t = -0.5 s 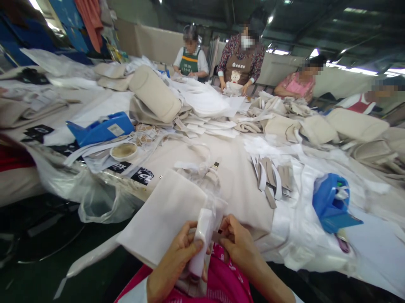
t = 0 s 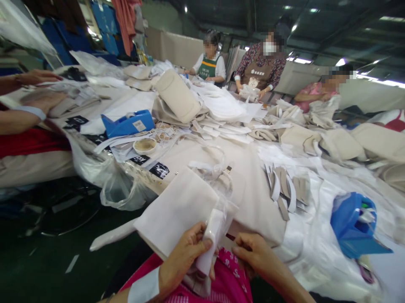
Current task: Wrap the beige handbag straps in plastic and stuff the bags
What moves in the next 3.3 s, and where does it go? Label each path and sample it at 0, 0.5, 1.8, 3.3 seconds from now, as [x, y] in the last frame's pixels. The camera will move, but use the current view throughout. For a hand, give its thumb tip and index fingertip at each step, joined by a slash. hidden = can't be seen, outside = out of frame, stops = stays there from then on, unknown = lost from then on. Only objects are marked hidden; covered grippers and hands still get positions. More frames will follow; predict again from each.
grey and white paper strip: [230, 238] [201, 228] [201, 235] [206, 243]
left hand: [215, 239]/[214, 234] [217, 238]/[219, 253] [217, 242]/[220, 246] [215, 249]/[214, 237]
right hand: [229, 248]/[235, 250] [214, 237]/[221, 247] [212, 232]/[211, 237] [215, 254]/[205, 239]

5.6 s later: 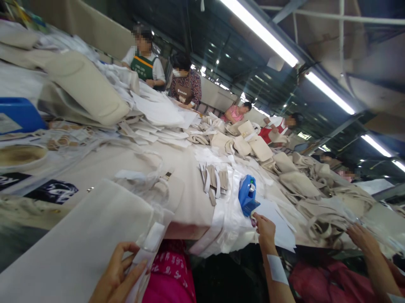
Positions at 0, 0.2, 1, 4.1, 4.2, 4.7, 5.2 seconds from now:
beige handbag with white foam cover: hidden [74, 255] [45, 267] hidden [99, 250] [101, 253] [144, 245]
grey and white paper strip: hidden [148, 242] [137, 245] hidden [148, 244] [158, 235] [187, 221]

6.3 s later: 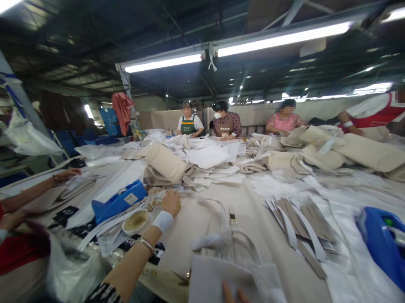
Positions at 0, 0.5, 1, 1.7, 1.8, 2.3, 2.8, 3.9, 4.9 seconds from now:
beige strap in clear plastic sleeve: [187, 195] [178, 184] [167, 168] [195, 182] [190, 191] [224, 224] [214, 218] [216, 226] [225, 213]

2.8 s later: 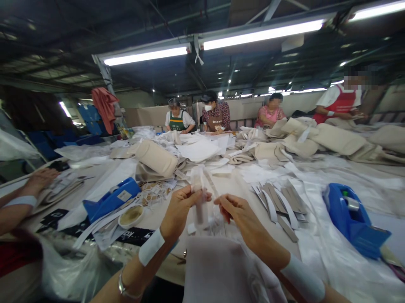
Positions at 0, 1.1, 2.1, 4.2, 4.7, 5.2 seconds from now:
beige strap in clear plastic sleeve: [202, 198] [205, 205] [211, 193] hidden hidden [223, 220]
left hand: [206, 190]/[209, 191] [200, 201]/[210, 196] [218, 211]/[218, 200] unknown
right hand: [216, 199]/[213, 209] [215, 214]/[206, 215] [217, 208]/[224, 218] unknown

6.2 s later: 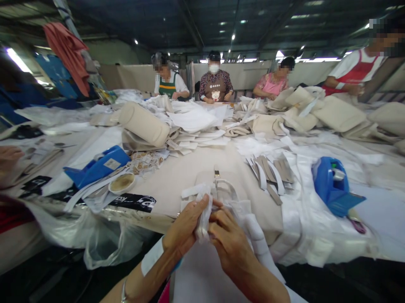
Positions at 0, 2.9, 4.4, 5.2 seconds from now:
beige strap in clear plastic sleeve: [204, 215] [211, 222] [205, 224] [205, 229]
white foam-wrapped strap end: hidden hidden outside [208, 283]
left hand: [211, 195]/[221, 202] [207, 205]/[211, 211] outside outside

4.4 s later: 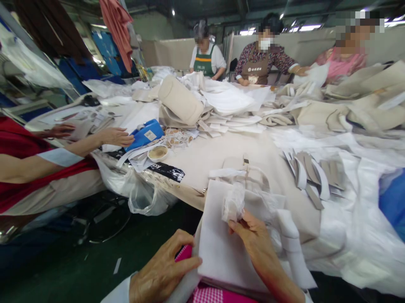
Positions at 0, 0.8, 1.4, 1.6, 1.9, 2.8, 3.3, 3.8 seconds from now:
white foam-wrapped strap end: [185, 286] [231, 255] [213, 269] [213, 269] [213, 269] [231, 253] [231, 242] [226, 228]
left hand: [188, 264]/[205, 262] [228, 276]/[216, 272] [229, 216]/[233, 217] [234, 212]/[238, 217] [235, 213]/[240, 216] [235, 215]/[240, 214] [232, 220]/[240, 224] [229, 232]/[236, 223]
right hand: [231, 220]/[232, 227] [232, 228]/[233, 230] [228, 224]/[222, 222] [228, 220]/[224, 223] [235, 233]/[228, 226] [242, 249]/[239, 244] [239, 229]/[240, 232] [234, 213]/[234, 212]

